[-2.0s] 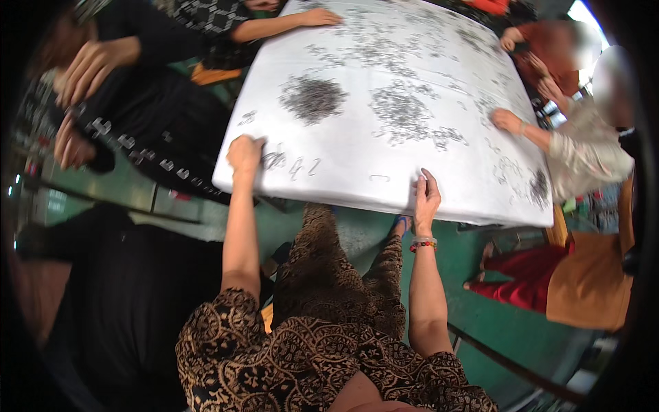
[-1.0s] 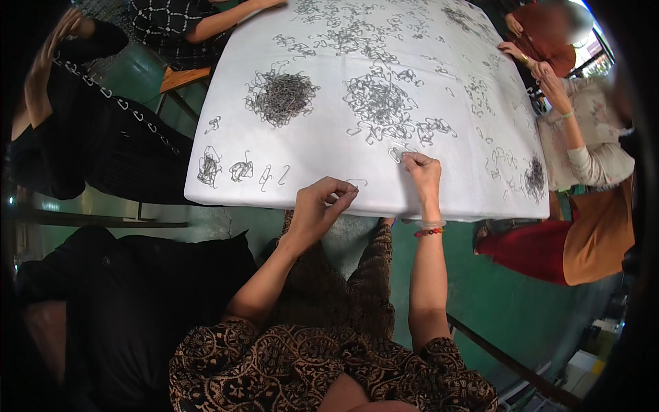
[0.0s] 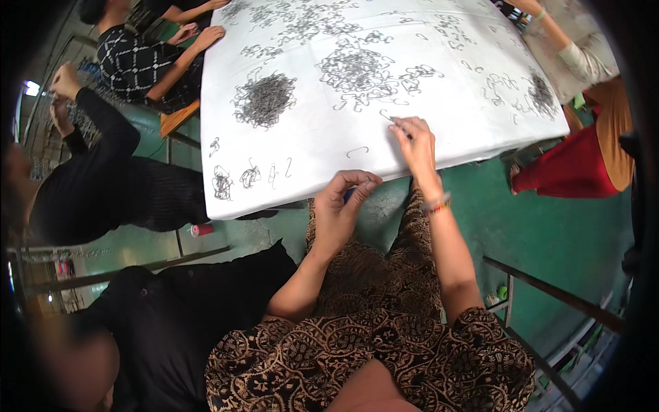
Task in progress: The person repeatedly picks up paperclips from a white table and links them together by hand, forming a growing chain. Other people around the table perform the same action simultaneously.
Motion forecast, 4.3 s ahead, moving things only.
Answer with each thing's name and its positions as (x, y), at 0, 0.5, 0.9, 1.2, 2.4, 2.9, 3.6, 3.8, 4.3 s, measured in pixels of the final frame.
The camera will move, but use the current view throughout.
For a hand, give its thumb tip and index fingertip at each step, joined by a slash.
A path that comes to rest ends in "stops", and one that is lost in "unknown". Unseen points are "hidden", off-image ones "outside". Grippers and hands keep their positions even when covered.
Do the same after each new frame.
chain of linked metal clips: (379, 182) (377, 166) (400, 181) (399, 180) (418, 213) (417, 208) (416, 213) (423, 197) (441, 195)
silver wire clip: (387, 115) (398, 154) (402, 179) hidden hidden hidden hidden hidden hidden
silver wire clip: hidden hidden hidden hidden hidden hidden (416, 107) (443, 185) (447, 192)
left hand: (371, 186)/(371, 181) (373, 174)/(372, 168) (392, 189)/(391, 182) (358, 165)/(354, 144) (389, 200)/(392, 194) (409, 202)/(411, 197) (411, 217)/(411, 210) (418, 199)/(418, 193) (429, 202)/(432, 185)
right hand: (397, 129)/(397, 120) (408, 150)/(403, 148) (408, 171)/(402, 152) (414, 176)/(418, 174) (426, 212)/(424, 201) (430, 207)/(434, 198) (422, 111)/(416, 106) (453, 181)/(446, 171) (452, 192)/(458, 176)

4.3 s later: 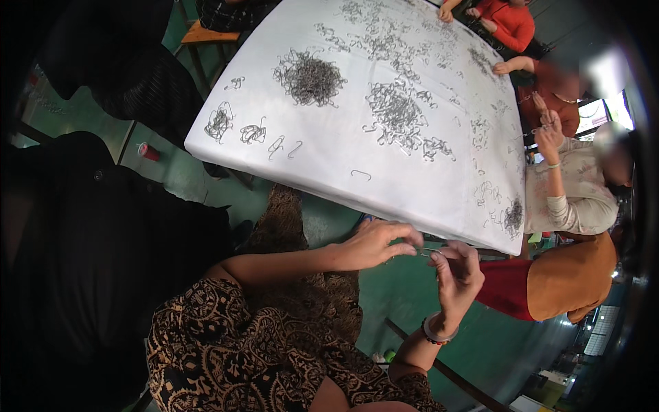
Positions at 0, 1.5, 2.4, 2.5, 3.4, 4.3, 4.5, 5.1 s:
chain of linked metal clips: (425, 251) (397, 267) (400, 246) (399, 242) (391, 250) (411, 249) (407, 247) (395, 246)
left hand: (411, 252)/(418, 240) (248, 125)/(250, 121) (335, 102)/(334, 101) (357, 144)/(356, 144) (385, 249)/(388, 246) (403, 246)/(406, 239) (398, 249)/(403, 238) (314, 121)/(314, 118)
right hand: (436, 254)/(448, 244) (414, 269)/(419, 270) (407, 245)/(409, 237) (404, 243)/(405, 235) (424, 224)/(426, 219) (423, 245)/(427, 227) (424, 248)/(432, 233) (418, 248)/(418, 241)

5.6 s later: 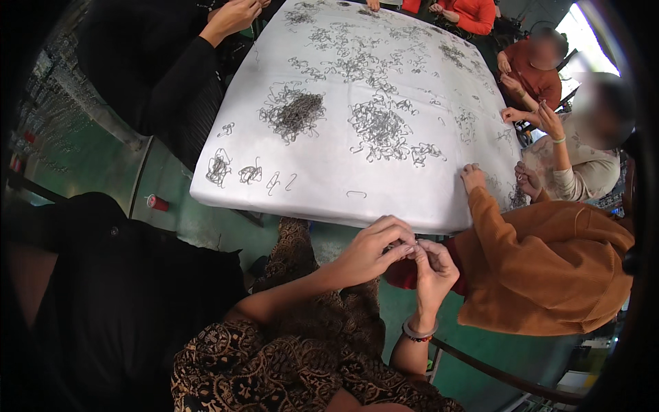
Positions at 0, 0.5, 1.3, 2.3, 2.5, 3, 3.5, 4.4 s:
chain of linked metal clips: (415, 248) (408, 254) (398, 243) (407, 238) (398, 237) (404, 246) (392, 249) (406, 236)
left hand: (409, 248)/(410, 243) (406, 247)/(405, 240) (392, 248)/(392, 242) (397, 241)/(397, 238) (365, 196)/(370, 187) (309, 123)/(315, 119) (255, 160)/(253, 157) (278, 125)/(274, 125)
right hand: (415, 247)/(418, 243) (406, 254)/(410, 253) (382, 160)/(380, 154) (413, 240)/(433, 219) (412, 241)/(429, 224) (420, 248)/(439, 230) (416, 248)/(432, 231) (423, 235)/(442, 218)

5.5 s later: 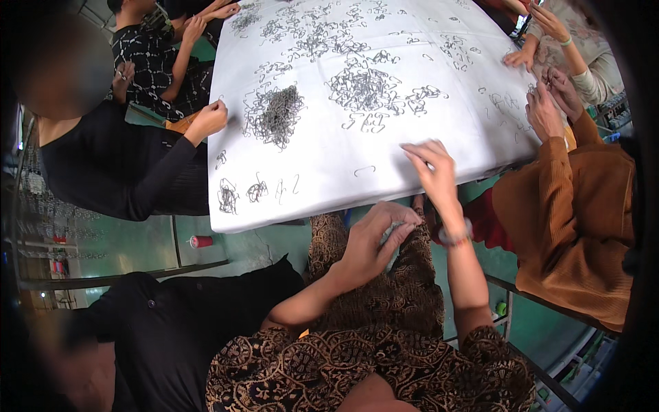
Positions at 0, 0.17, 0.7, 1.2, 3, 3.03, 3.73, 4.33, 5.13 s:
chain of linked metal clips: (417, 225) (411, 226) (414, 205) (419, 200) (419, 213) (416, 213) (415, 222) (423, 207) (407, 207)
left hand: (407, 224)/(411, 218) (408, 227)/(410, 222) (407, 210)/(408, 202) (413, 212)/(411, 197) (404, 215)/(407, 213) (405, 216)/(408, 214) (408, 223)/(409, 216) (416, 215)/(415, 203) (274, 131)/(274, 131)
right hand: (412, 157)/(407, 147) (388, 134)/(384, 132) (437, 195)/(425, 186) (430, 195)/(433, 193) (432, 200)/(426, 188) (433, 187)/(427, 175) (402, 125)/(399, 123) (437, 204)/(434, 185) (435, 197)/(434, 189)

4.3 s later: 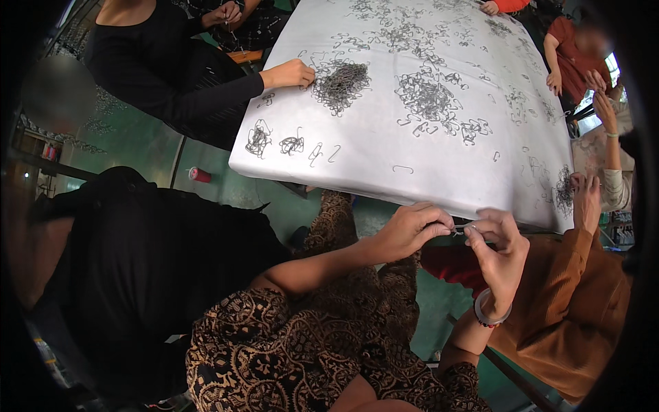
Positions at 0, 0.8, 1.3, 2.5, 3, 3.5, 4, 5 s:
chain of linked metal clips: (456, 229) (442, 223) (428, 233) (438, 227) (441, 220) (426, 216) (425, 218) (446, 247)
left hand: (446, 233)/(449, 222) (332, 96)/(331, 96) (424, 185)/(423, 182) (434, 229)/(436, 224) (435, 217)/(437, 212) (385, 147)/(385, 139) (395, 132)/(393, 132) (440, 245)/(443, 240)
right hand: (471, 231)/(477, 213) (470, 224)/(473, 217) (455, 228)/(457, 221) (436, 135)/(441, 126) (446, 224)/(460, 206) (453, 216)/(470, 206) (453, 215)/(473, 202) (425, 127)/(423, 121)

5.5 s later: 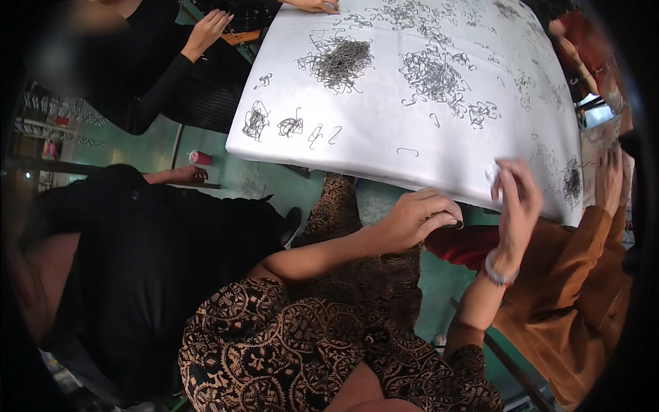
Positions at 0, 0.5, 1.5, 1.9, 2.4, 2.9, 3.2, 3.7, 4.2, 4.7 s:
chain of linked metal clips: (458, 224) (473, 222) (447, 225) (439, 226) (437, 221) (443, 211) (436, 213) (464, 220) (153, 167) (142, 150)
left hand: (452, 222)/(455, 215) (460, 223)/(465, 213) (296, 97)/(297, 93) (330, 86)/(326, 83) (337, 73)/(337, 71) (449, 198)/(453, 191) (455, 192)/(456, 185) (428, 180)/(437, 165) unknown
right hand: (499, 171)/(496, 158) (488, 218)/(508, 194) (484, 223)/(487, 221) (480, 227)/(483, 226) (470, 223)/(474, 220) (462, 205)/(465, 197) (460, 198)/(465, 185) (513, 172)/(519, 153) (430, 120)/(433, 115) (470, 119)/(468, 117)

